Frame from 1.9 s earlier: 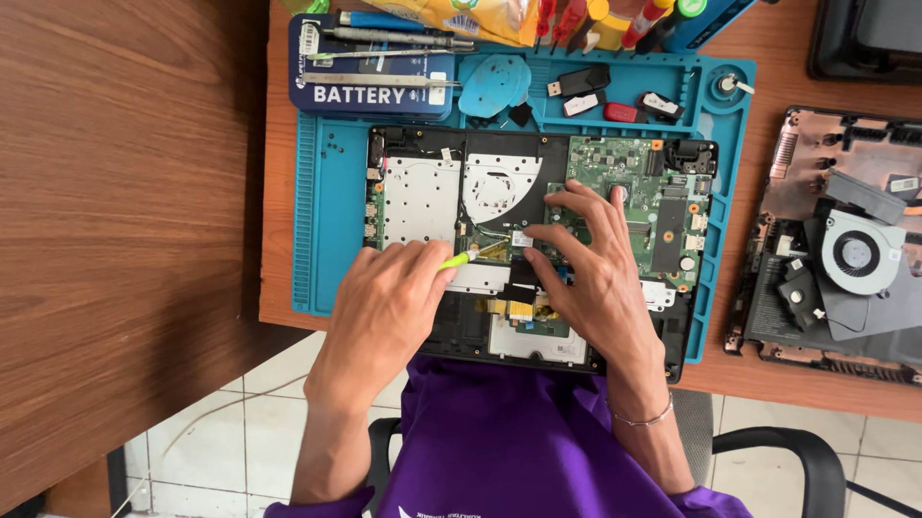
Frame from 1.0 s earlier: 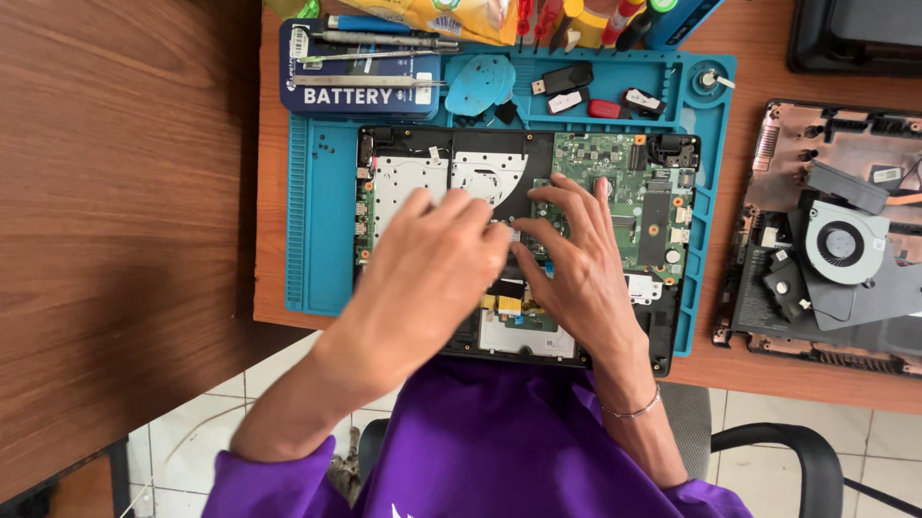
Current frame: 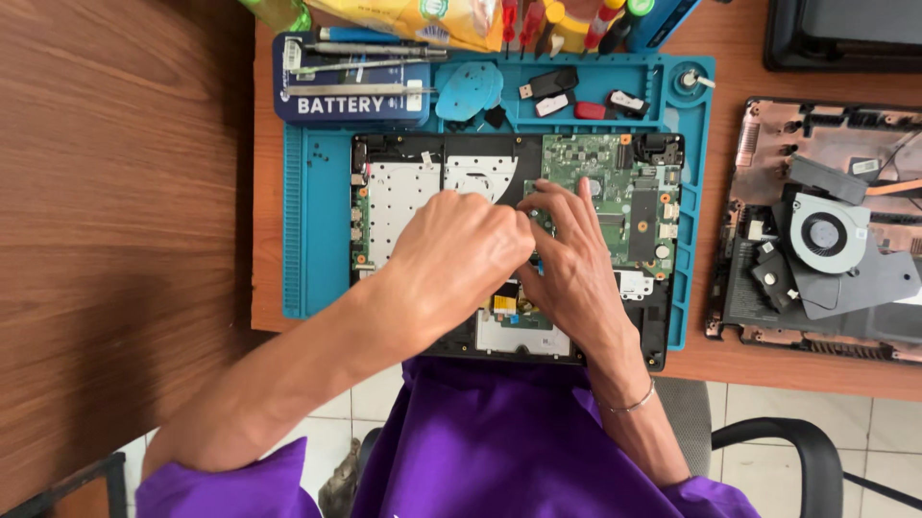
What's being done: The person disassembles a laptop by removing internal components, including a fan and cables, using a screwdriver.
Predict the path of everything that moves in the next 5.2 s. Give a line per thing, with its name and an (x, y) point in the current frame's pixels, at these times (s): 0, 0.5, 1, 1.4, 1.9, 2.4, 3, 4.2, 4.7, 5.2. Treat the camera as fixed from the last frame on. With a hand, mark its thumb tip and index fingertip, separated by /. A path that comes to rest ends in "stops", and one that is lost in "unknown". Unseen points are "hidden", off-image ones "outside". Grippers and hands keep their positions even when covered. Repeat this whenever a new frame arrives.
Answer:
left hand: (489, 249)/(491, 238) (499, 245)/(501, 229) (489, 256)/(502, 227) (481, 256)/(476, 250) (494, 258)/(480, 247) (488, 250)/(476, 241) (490, 242)/(483, 237) (473, 244)/(486, 226) (491, 260)/(487, 263) (490, 245)/(483, 245)

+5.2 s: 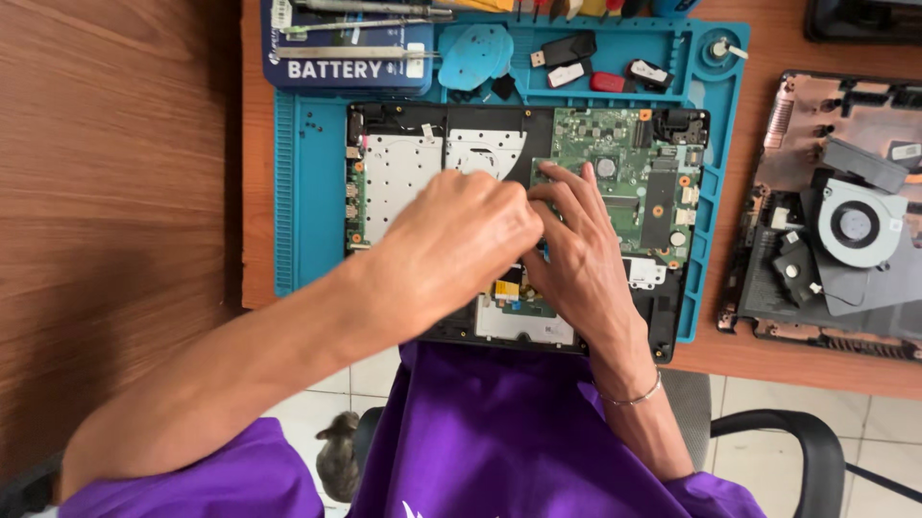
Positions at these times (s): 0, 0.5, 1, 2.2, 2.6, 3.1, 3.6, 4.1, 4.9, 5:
left hand: (497, 235)/(490, 235) (480, 231)/(477, 231) (463, 235)/(466, 223) (308, 242)/(297, 247) (307, 241)/(299, 249) (309, 242)/(297, 248) (308, 243)/(295, 247) (306, 244)/(295, 248) (451, 229)/(441, 200) (451, 227)/(443, 202)
right hand: (523, 241)/(521, 206) (518, 238)/(520, 203) (514, 235)/(513, 206) (481, 221)/(479, 215) (476, 211)/(478, 204) (467, 223)/(473, 212) (473, 217)/(475, 212) (472, 198)/(476, 198) (461, 231)/(461, 222) (460, 231)/(459, 220)

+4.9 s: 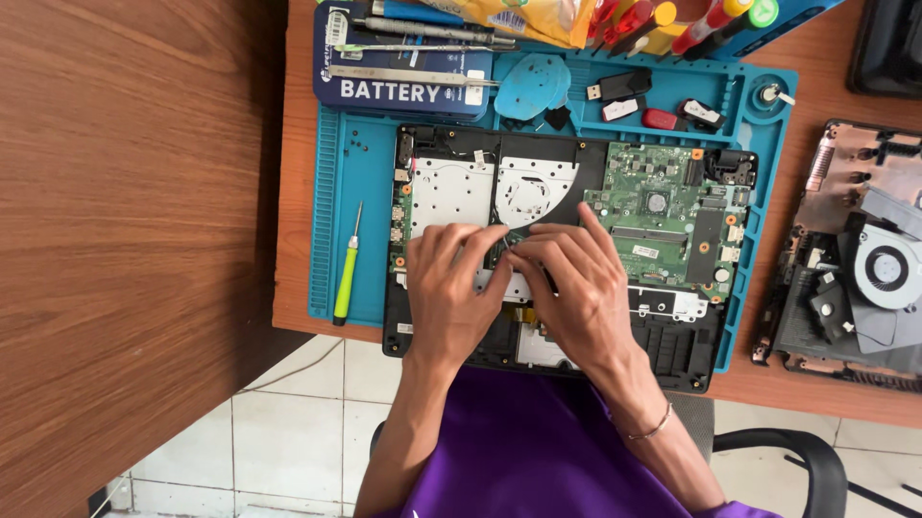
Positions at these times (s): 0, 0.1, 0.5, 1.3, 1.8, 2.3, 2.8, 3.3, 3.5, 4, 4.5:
thin white antenna wire: (504, 239) (505, 238) (494, 227) (495, 209) (488, 221) (487, 214) (479, 214) (488, 237) (506, 244) stops
left hand: (505, 256)/(502, 228) (504, 253)/(501, 230) (484, 238)/(483, 227) (488, 210)/(481, 205) (471, 239)/(469, 235) (465, 218)/(465, 216) (461, 224)/(453, 219) (483, 271)/(473, 253) (476, 264)/(475, 242) (484, 243)/(486, 225) (489, 241)/(489, 221)
right hand: (518, 259)/(519, 251) (517, 259)/(518, 249) (519, 257)/(521, 240) (517, 240)/(515, 217) (506, 230)/(506, 212) (504, 230)/(506, 210) (498, 251)/(503, 218) (503, 252)/(505, 226) (508, 251)/(509, 224) (513, 244)/(512, 221) (513, 242)/(514, 219)

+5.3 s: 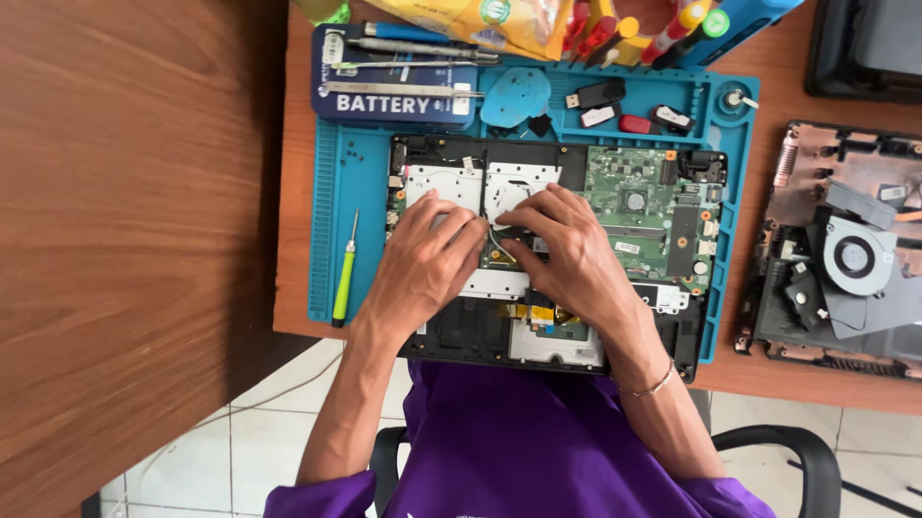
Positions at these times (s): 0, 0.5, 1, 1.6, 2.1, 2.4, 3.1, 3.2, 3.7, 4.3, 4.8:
left hand: (477, 244)/(481, 228) (478, 249)/(481, 228) (479, 250)/(484, 227) (481, 252)/(484, 226) (478, 248)/(483, 224) (470, 252)/(479, 227) (487, 242)/(469, 235) (480, 237)/(470, 235) (473, 235)/(475, 231) (453, 219)/(453, 220) (450, 198)/(448, 196)

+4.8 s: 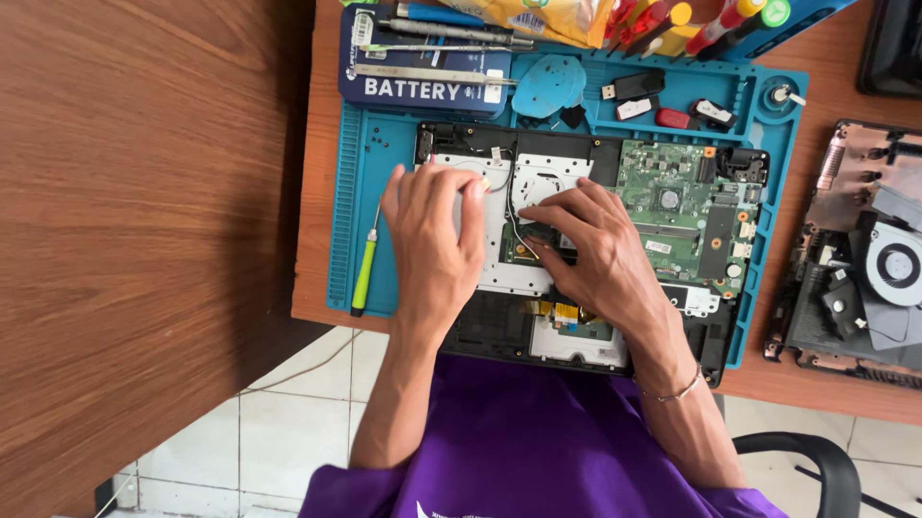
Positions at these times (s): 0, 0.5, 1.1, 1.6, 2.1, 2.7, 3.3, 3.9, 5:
black cable with white plug: (504, 180) (509, 154) (500, 131) hidden hidden hidden (549, 114) (529, 107) (501, 105)
thin white antenna wire: (517, 232) (509, 208) (502, 191) (499, 188) (512, 154) (502, 129) (486, 155) (496, 154) (489, 124)
left hand: (480, 186)/(478, 183) (495, 149)/(494, 159) (478, 94)/(477, 110) (479, 207)/(496, 179) (512, 153)/(509, 143) (496, 102)/(491, 100) (471, 169)/(467, 159) (501, 160)/(495, 149) (498, 126)/(491, 115)
right hand: (532, 243)/(526, 212) (517, 240)/(509, 222) (520, 246)/(499, 220) (531, 246)/(498, 216) (533, 234)/(509, 211) (521, 210)/(520, 167) (529, 142)/(535, 135) (521, 137)/(526, 127) (516, 138)/(513, 121)

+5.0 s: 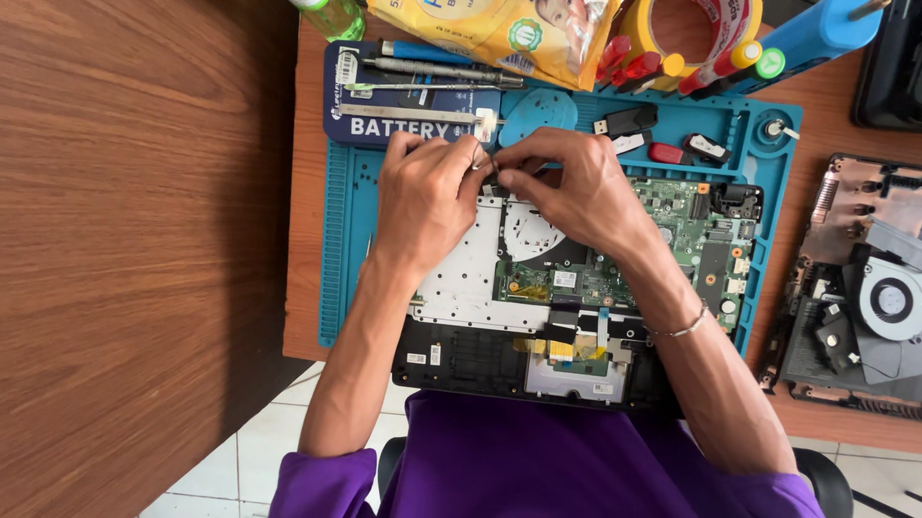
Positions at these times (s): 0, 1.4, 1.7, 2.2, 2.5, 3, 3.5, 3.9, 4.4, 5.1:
black cable with white plug: (488, 144) (476, 155) (516, 241) (478, 257) (471, 260) (462, 261) (459, 261) (463, 257) (404, 221) (399, 228)
thin white antenna wire: (477, 163) (464, 198) (460, 200) (454, 200) (451, 204) (430, 276) (437, 261) (429, 250) (401, 228) (403, 217)
thin black antenna wire: hidden hidden hidden (463, 247) (463, 250) (457, 248) (453, 253) (457, 240) (462, 223) (454, 224)
left hand: (486, 165)/(478, 156) (437, 193)/(444, 184) (434, 204)/(439, 195) (433, 219)/(435, 211) (437, 226)/(441, 216) (441, 227)/(442, 213) (460, 223)/(453, 201) (461, 211)/(471, 198) (451, 194)/(446, 185) (450, 192)/(448, 187)
right hand: (504, 177)/(501, 159) (492, 169)/(491, 152) (495, 189)/(486, 174) (491, 221)/(480, 205) (491, 231)/(482, 218) (482, 234)/(472, 221) (475, 232)/(465, 216) (481, 222)/(476, 206) (496, 222)/(492, 202) (489, 218)/(484, 203)

